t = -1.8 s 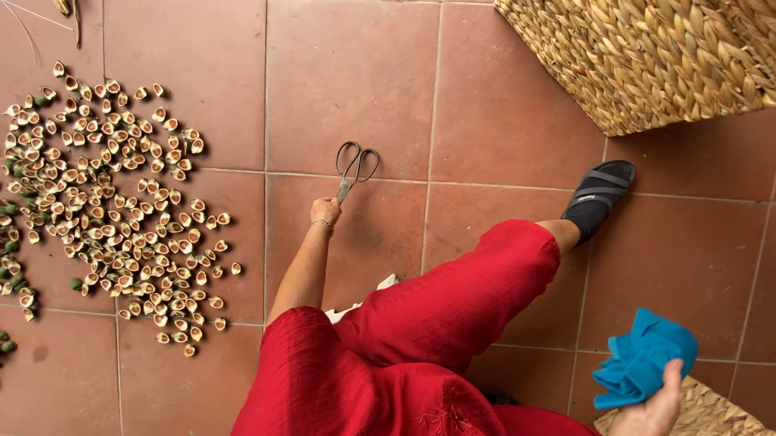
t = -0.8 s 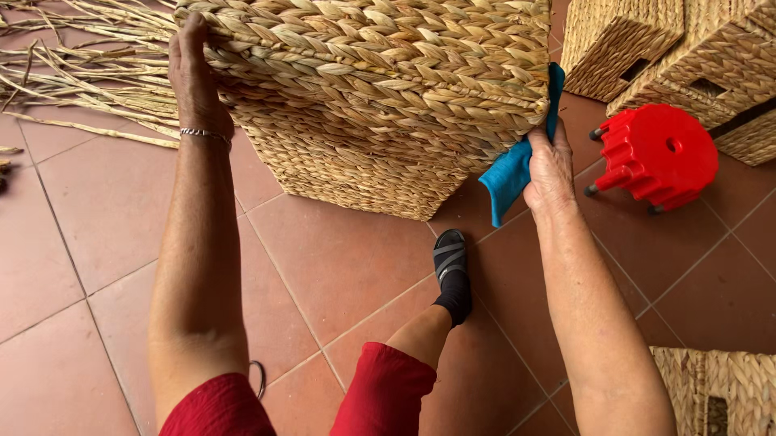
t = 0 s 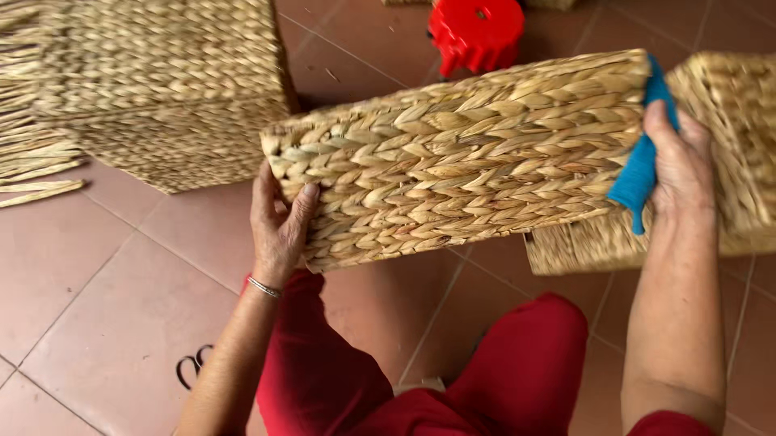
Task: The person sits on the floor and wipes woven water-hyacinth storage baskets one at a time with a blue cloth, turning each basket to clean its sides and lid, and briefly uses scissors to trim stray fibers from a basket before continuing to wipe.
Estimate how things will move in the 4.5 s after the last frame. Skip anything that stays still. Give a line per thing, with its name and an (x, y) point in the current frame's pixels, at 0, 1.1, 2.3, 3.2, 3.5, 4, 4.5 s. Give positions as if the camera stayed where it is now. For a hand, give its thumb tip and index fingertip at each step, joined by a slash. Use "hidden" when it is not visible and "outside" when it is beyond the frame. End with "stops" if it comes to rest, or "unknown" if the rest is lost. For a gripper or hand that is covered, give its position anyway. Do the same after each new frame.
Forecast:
blue cloth: (641, 157) (409, 264) (501, 202) (519, 210) (381, 290) (481, 208) (476, 236)
woven water-hyacinth basket: (461, 157) (453, 255) (435, 264) (442, 254) (454, 254) (440, 260) (453, 263)
left hand: (311, 189)/(275, 153) (341, 255)/(339, 248) (328, 262)/(338, 256) (331, 260)/(341, 254) (329, 259)/(339, 254) (328, 258)/(338, 250) (345, 254)/(351, 246)
right hand: (650, 103)/(636, 102) (411, 281)/(411, 275) (502, 219)/(509, 200) (510, 229)/(523, 207) (385, 312)/(375, 290) (476, 222)/(486, 209) (486, 265)/(489, 250)

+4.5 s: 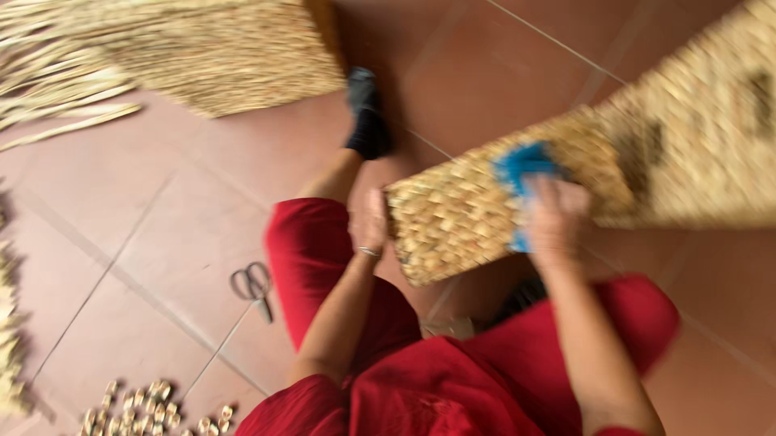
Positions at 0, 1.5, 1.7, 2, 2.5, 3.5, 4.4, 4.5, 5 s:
blue cloth: (526, 173) (502, 134) (607, 132) (406, 212) (598, 166) (474, 182) (616, 165) (618, 156) (505, 185)
woven water-hyacinth basket: (491, 203) (444, 197) (498, 187) (508, 195) (477, 193) (489, 195) (475, 195) (467, 197) (506, 161)
left hand: (377, 186)/(386, 178) (400, 160)/(406, 158) (414, 170)/(412, 161) (408, 195)/(390, 174) (363, 187)/(377, 182) (358, 190)/(374, 185) (354, 197)/(363, 198) (348, 198)/(368, 197) (399, 210)/(423, 210)
right hand: (533, 208)/(539, 190) (484, 143)/(484, 122) (591, 135)/(604, 111) (417, 244)/(411, 224) (587, 182)/(613, 158) (470, 198)/(480, 181) (631, 159)/(622, 162) (638, 155)/(634, 150) (514, 217)/(543, 182)

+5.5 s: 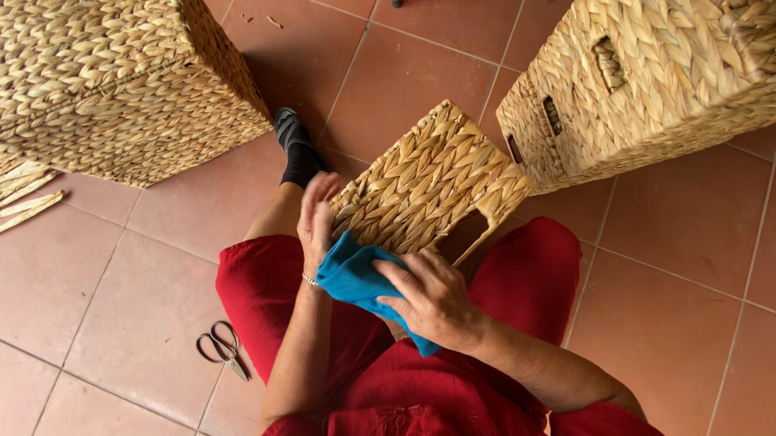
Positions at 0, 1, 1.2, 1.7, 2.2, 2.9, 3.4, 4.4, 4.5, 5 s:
blue cloth: (364, 279) (381, 260) (373, 255) (381, 234) (450, 129) (400, 228) (389, 248) (365, 278) (366, 263) (349, 258)
woven water-hyacinth basket: (430, 194) (436, 203) (436, 201) (436, 203) (416, 223) (425, 214) (407, 216) (396, 222) (401, 216) (428, 214)
left hand: (318, 207)/(330, 189) (329, 237)/(344, 224) (334, 237)/(347, 223) (325, 229)/(342, 218) (330, 229)/(343, 216) (416, 243)/(353, 187) (356, 281)/(395, 235) (340, 317)/(371, 270) (350, 305)/(368, 255) (347, 275)/(349, 237)
right hand: (377, 298)/(378, 259) (387, 286)/(372, 263) (393, 272)/(376, 248) (390, 252)/(383, 222) (457, 139)/(471, 112) (489, 178)/(512, 148) (483, 178)/(489, 165) (485, 183)/(481, 171) (487, 181)/(483, 170) (451, 243)/(466, 226)

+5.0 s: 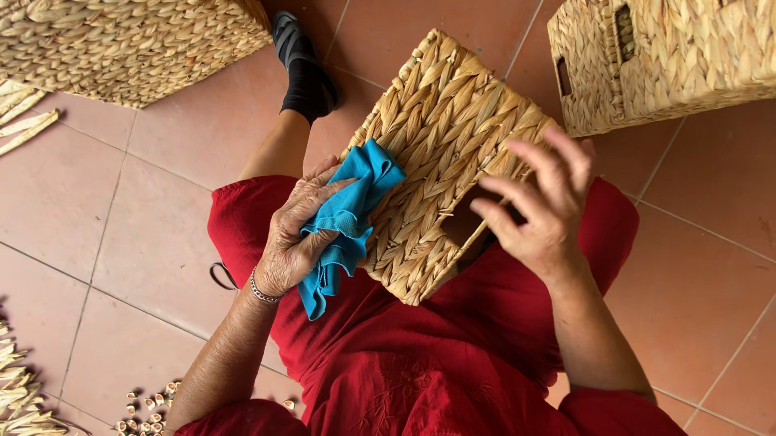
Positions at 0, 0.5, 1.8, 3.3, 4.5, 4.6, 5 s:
black-handled scissors: (222, 276) (222, 276) (222, 276) (358, 182) (591, 145) (576, 192) (579, 241)
blue cloth: (352, 212) (354, 214) (474, 123) (428, 112) stops
woven water-hyacinth basket: (446, 163) (447, 161) (462, 178) (401, 201) (410, 159) (409, 148) (417, 138)
left hand: (350, 228)/(353, 186) (351, 245)/(356, 190) (241, 229)/(231, 223) (264, 249)/(286, 238) (341, 200)/(301, 156) (316, 155)/(301, 112) (317, 139)/(311, 120)
right hand: (471, 198)/(490, 180) (452, 217)/(466, 207) (503, 155)/(524, 113) (417, 215)/(402, 213) (566, 157)/(575, 129) (553, 197)/(560, 168) (539, 243)/(561, 189)

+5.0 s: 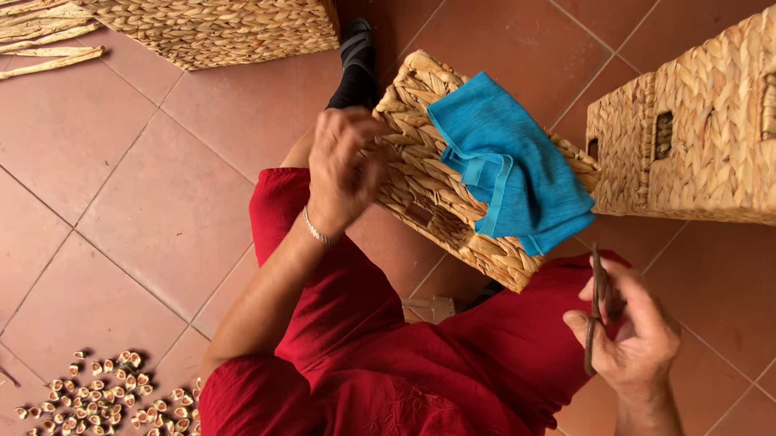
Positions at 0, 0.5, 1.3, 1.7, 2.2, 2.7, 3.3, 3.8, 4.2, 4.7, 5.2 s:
black-handled scissors: (595, 310) (515, 227) (493, 217) (488, 218) (559, 234) (612, 275) (601, 329) hidden hidden hidden hidden
blue cloth: (509, 163) (509, 163) (509, 163) (509, 163) (509, 163) (509, 163) (509, 163) (509, 163) (509, 163) (445, 283) (479, 79)
woven water-hyacinth basket: (473, 176) (458, 171) (457, 170) (455, 170) (460, 174) (462, 173) (460, 170) (463, 193) (464, 209) (477, 216) (467, 192)
left hand: (376, 150)/(381, 132) (433, 212)/(432, 197) (413, 203)/(423, 188) (412, 200)/(422, 185) (396, 257)/(393, 250) (408, 194)/(431, 188) (376, 161)/(402, 154) (391, 147)/(406, 148) (408, 169)/(420, 174) (412, 154)/(435, 159) (403, 107)/(439, 112)
right hand: (560, 302)/(593, 258) (503, 248)/(503, 203) (485, 234)/(478, 198) (486, 220)/(473, 195) (529, 260)/(558, 197) (590, 278)/(625, 242) (584, 323)/(597, 324) (574, 328)/(582, 324) (544, 273)/(587, 236) (461, 320)/(446, 302) (488, 109)/(494, 55)

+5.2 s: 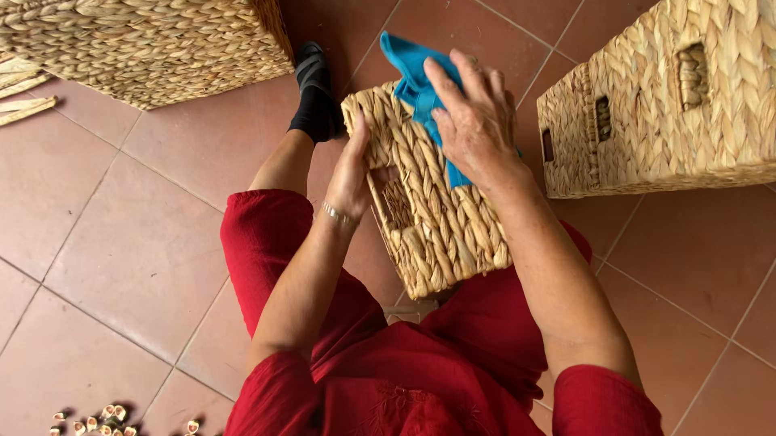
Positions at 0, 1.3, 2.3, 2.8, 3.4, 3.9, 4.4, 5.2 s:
blue cloth: (424, 87) (386, 197) (421, 222) (452, 103) (467, 83) (478, 101) (419, 157) (401, 183)
woven water-hyacinth basket: (430, 194) (432, 163) (431, 168) (419, 179) (420, 175) (423, 187) (425, 196) (426, 194)
left hand: (358, 121)/(395, 122) (352, 213)/(386, 230) (366, 217)/(388, 218) (352, 221)/(377, 217) (352, 218)/(375, 215) (373, 116)/(403, 123) (359, 129)/(399, 126) (355, 124)/(395, 118)
right hand: (439, 114)/(435, 64) (413, 236)/(390, 210) (448, 252)/(429, 226) (445, 129)/(440, 100) (465, 105)/(473, 68) (480, 131)/(487, 94) (427, 206)/(420, 178) (421, 237)/(406, 203)

